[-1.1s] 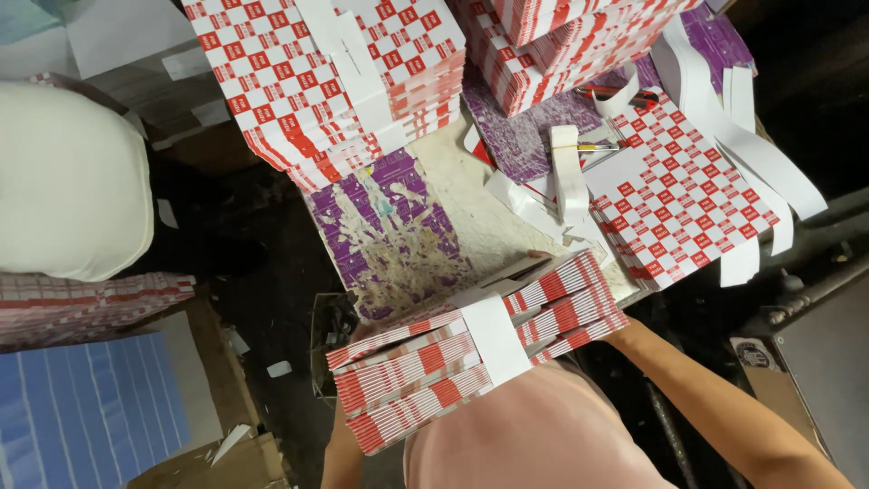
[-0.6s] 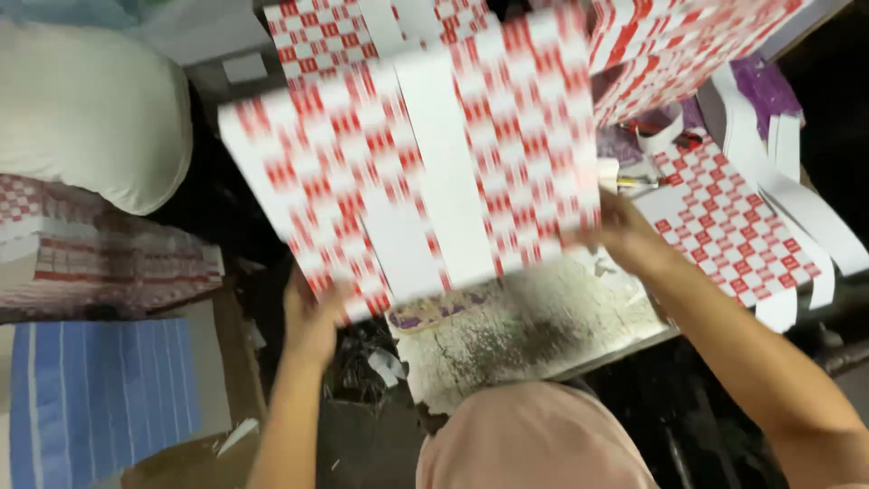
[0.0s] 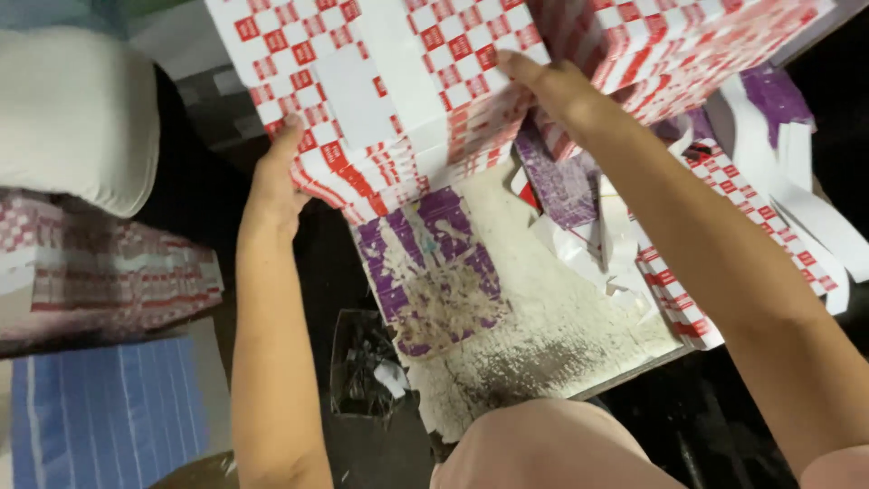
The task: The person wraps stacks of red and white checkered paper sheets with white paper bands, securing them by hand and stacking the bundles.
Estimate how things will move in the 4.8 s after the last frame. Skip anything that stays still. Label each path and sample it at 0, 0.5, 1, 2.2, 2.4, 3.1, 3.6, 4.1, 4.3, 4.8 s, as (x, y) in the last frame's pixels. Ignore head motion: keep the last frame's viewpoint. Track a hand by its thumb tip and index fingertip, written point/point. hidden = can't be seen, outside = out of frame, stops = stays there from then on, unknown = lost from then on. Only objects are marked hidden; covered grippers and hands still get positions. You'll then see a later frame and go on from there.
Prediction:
long white paper strip: (785, 190) (785, 190) (809, 194) outside outside (790, 122) (784, 120) (787, 135) (795, 137) (813, 276)
left hand: (293, 126)/(309, 126) (339, 334)/(323, 317) (469, 339)/(454, 324) (587, 308)/(580, 287) (588, 311)/(581, 291) (571, 334)/(559, 314) (524, 370)/(508, 355) (548, 353)/(533, 332) (543, 354)/(528, 332) (665, 319)/(676, 293)
right hand: (505, 59)/(514, 84) (739, 205)/(741, 195) (801, 192)/(829, 181) outside outside (727, 150)/(787, 118) (749, 145)/(784, 133) (768, 143)/(776, 130) (777, 145)/(783, 129) (783, 250)/(772, 257)

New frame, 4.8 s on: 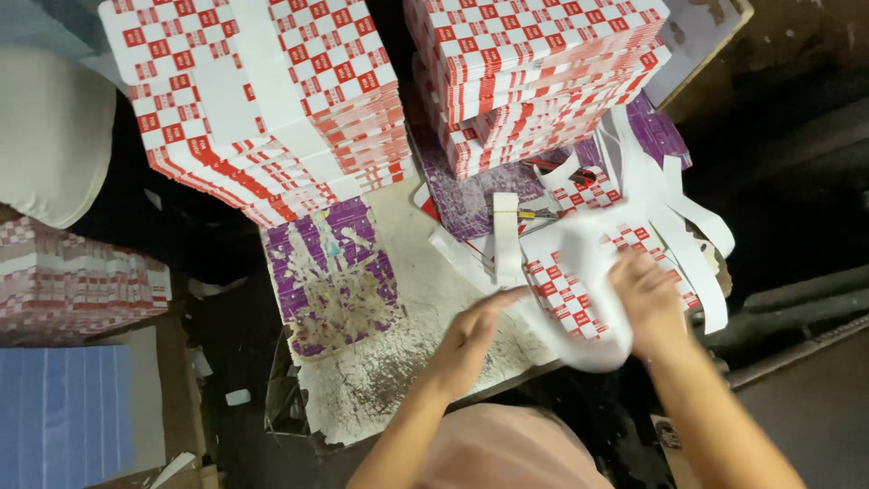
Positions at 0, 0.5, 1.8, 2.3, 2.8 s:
long white paper strip: (592, 278) (432, 274) (380, 297) (393, 296) (395, 288)
left hand: (496, 317)/(518, 295) (360, 169)/(357, 160) (419, 385)/(404, 396) (431, 410)/(418, 362) (364, 326)/(355, 291)
right hand: (622, 261)/(615, 267) (540, 413)/(541, 401) (405, 341)/(393, 304) (443, 402)/(426, 362) (450, 403)/(425, 382)

